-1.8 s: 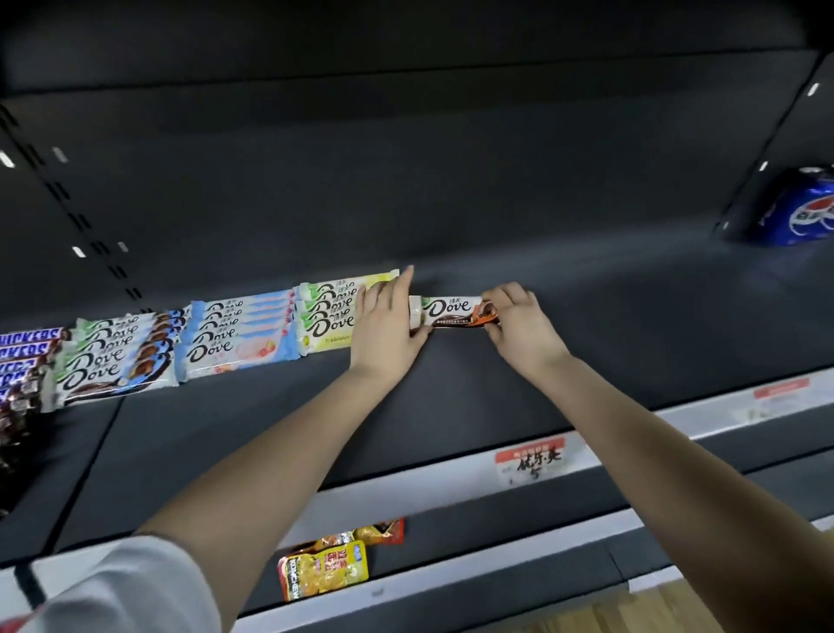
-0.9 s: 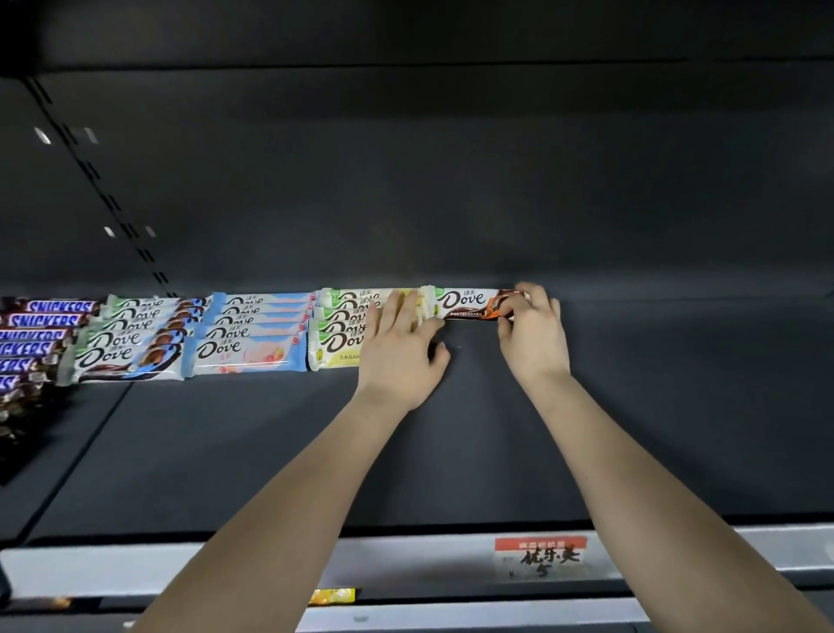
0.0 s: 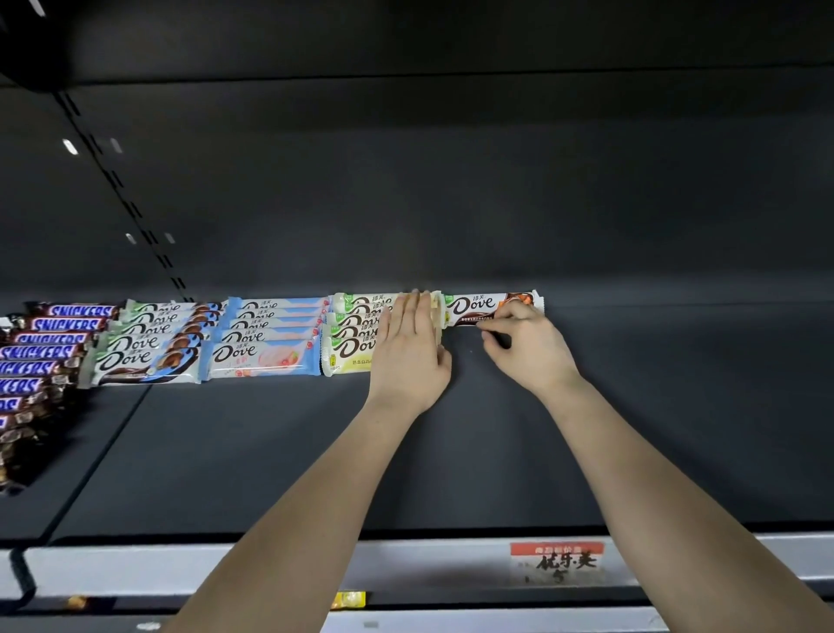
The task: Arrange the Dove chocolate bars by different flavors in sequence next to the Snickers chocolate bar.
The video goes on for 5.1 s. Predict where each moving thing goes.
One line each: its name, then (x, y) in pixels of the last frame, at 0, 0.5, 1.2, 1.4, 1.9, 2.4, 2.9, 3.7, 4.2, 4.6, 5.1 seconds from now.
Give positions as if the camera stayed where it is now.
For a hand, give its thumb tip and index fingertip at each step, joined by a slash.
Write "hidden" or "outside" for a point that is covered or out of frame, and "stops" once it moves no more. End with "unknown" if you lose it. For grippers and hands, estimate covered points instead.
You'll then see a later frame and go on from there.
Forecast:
white and orange Dove bar: hidden hidden outside outside outside outside outside outside (138, 291) (344, 317) (499, 339)
left hand: (437, 338)/(422, 286) (437, 336)/(426, 291) (251, 315)/(251, 266) (121, 311)/(116, 262) outside outside outside outside (124, 309)/(122, 265) (323, 336)/(324, 295) (478, 350)/(472, 311)
right hand: (486, 332)/(479, 323) (483, 333)/(475, 326) (279, 310)/(277, 297) (155, 309)/(150, 289) outside outside outside outside (196, 320)/(198, 277) (385, 348)/(390, 307) (543, 358)/(535, 318)

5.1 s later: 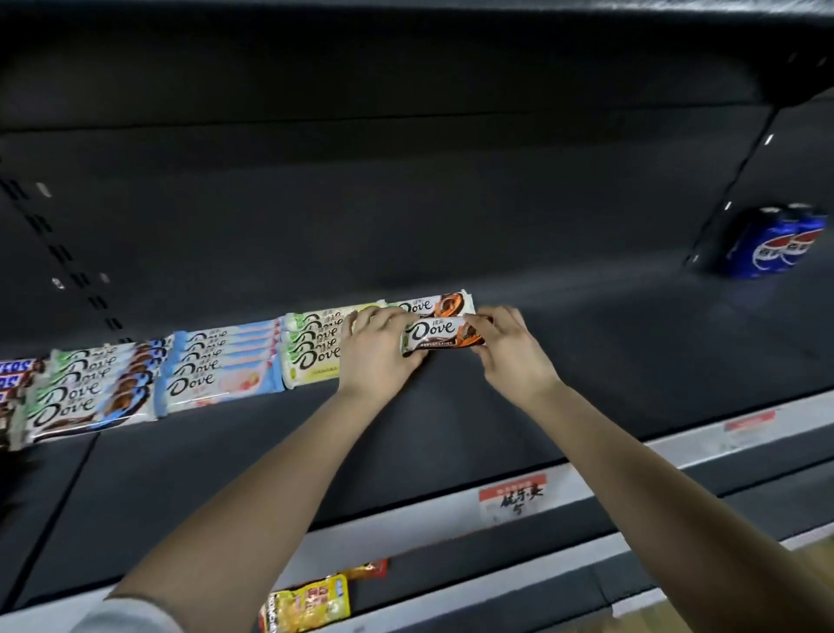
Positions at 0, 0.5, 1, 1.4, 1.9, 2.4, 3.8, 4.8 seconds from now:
white and orange Dove bar: (442, 333) (430, 319) (428, 321) (428, 320) (427, 319) (425, 321) hidden hidden
left hand: (426, 345)/(415, 313) (401, 335)/(386, 311) (398, 335)/(387, 313) (399, 336)/(389, 314) (398, 336)/(387, 314) (399, 336)/(386, 312) outside outside
right hand: (479, 343)/(468, 311) (466, 330)/(449, 299) (460, 330)/(442, 307) (454, 328)/(441, 307) (453, 329)/(441, 305) (445, 326)/(442, 319) outside outside

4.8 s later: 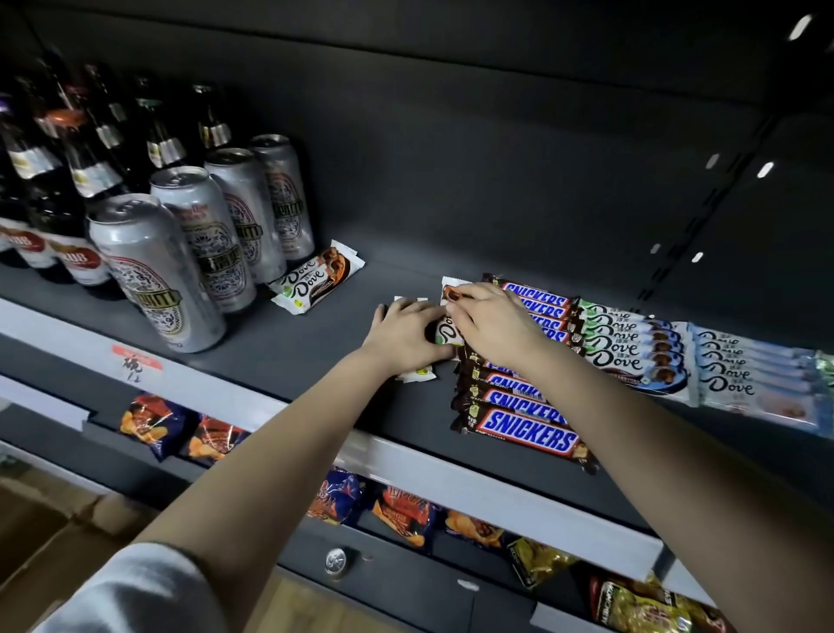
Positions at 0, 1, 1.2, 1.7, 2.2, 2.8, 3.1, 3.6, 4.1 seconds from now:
white and orange Dove bar: (451, 317) (377, 314) (375, 308) (496, 270) (777, 328) outside outside outside outside
left hand: (454, 348)/(449, 304) (362, 337)/(363, 287) (358, 331)/(361, 292) (473, 288)/(469, 242) (715, 336)/(726, 295) outside outside outside outside
right hand: (450, 304)/(446, 301) (403, 335)/(394, 287) (401, 317)/(390, 269) (530, 300)/(525, 251) (774, 368)/(797, 323) outside outside outside outside

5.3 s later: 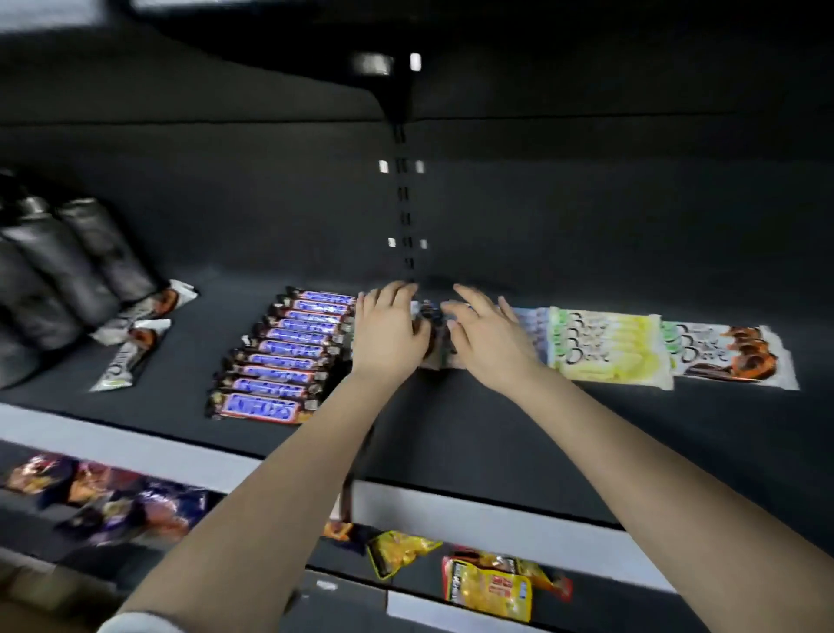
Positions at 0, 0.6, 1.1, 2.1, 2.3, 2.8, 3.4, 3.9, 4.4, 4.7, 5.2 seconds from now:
white and orange Dove bar: (132, 355) (132, 355) (127, 346) (164, 328) (206, 290) (445, 293) (713, 363) (767, 381) (761, 374) stops
left hand: (421, 317)/(411, 284) (143, 332)/(128, 306) (133, 367)/(130, 326) (162, 344)/(165, 326) (198, 308)/(193, 284) (405, 310)/(415, 277) (641, 367)/(655, 317) (690, 381)/(691, 337) (692, 381)/(685, 339) (687, 376)/(672, 349) (691, 378)/(670, 346)
right hand: (452, 319)/(444, 299) (164, 325)/(165, 307) (158, 356)/(143, 336) (211, 321)/(200, 317) (262, 287)/(258, 272) (481, 316)/(481, 276) (733, 388)/(736, 344) (789, 400)/(776, 361) (774, 394)/(771, 356) (768, 393)/(769, 357) (762, 391)/(769, 354)

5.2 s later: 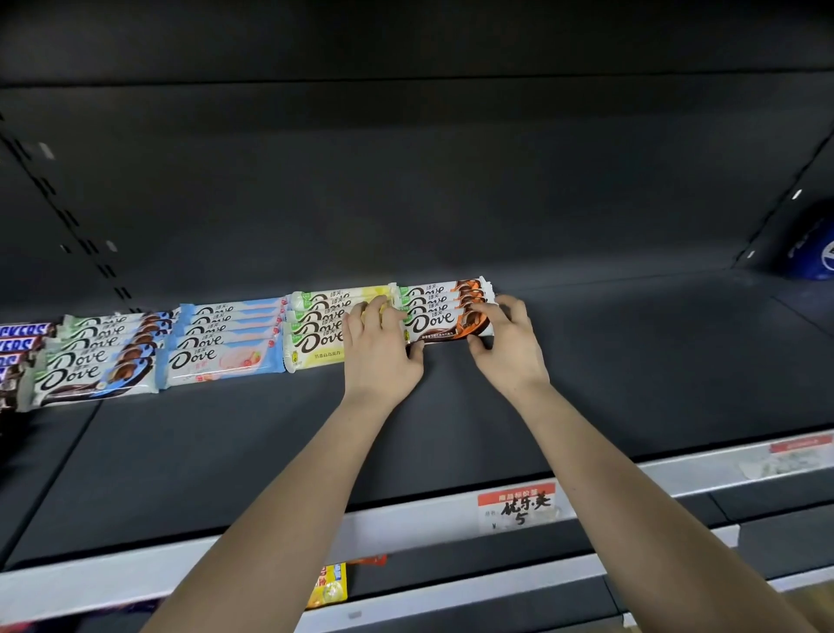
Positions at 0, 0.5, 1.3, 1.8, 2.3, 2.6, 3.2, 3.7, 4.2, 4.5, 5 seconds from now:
white and orange Dove bar: (447, 324) (448, 323) (467, 321) stops
white and orange Dove bar: outside outside outside outside outside outside outside outside outside outside (194, 315)
left hand: (416, 337)/(399, 310) (425, 339)/(398, 305) (42, 354)/(28, 318) outside outside outside outside outside outside outside (163, 341)/(154, 295)
right hand: (473, 335)/(476, 301) (466, 337)/(479, 294) (87, 358)/(86, 324) outside outside outside outside outside outside outside (236, 331)/(227, 286)

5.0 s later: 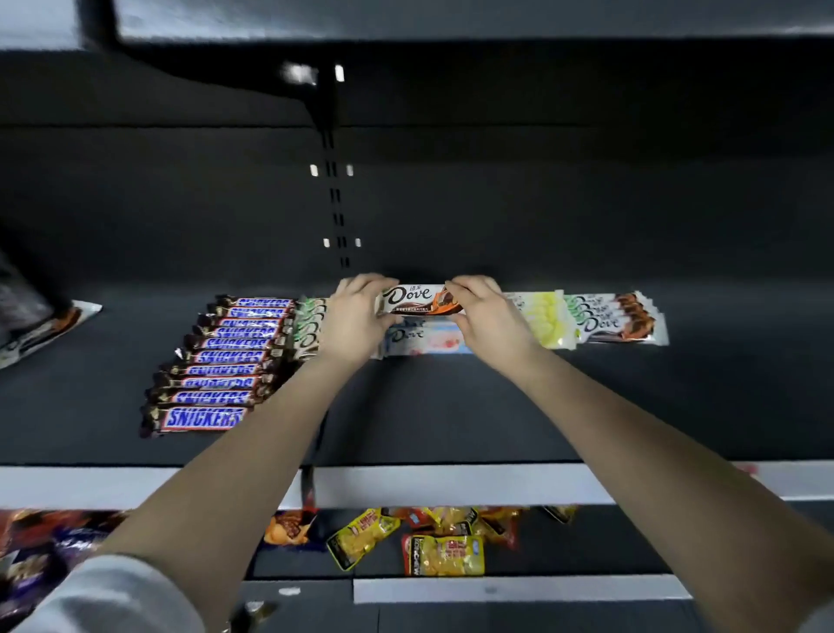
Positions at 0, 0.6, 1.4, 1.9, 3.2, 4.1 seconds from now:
white and orange Dove bar: (420, 299) (582, 320) (650, 334) (625, 327) (636, 333) hidden
left hand: (398, 316)/(394, 281) (557, 337)/(550, 302) (623, 345)/(617, 311) (605, 337)/(591, 309) (457, 303)/(456, 283) (131, 343)/(132, 313)
right hand: (457, 313)/(450, 278) (620, 336)/(610, 301) (689, 354)/(674, 323) (661, 346)/(640, 310) (529, 308)/(522, 287) (193, 327)/(185, 302)

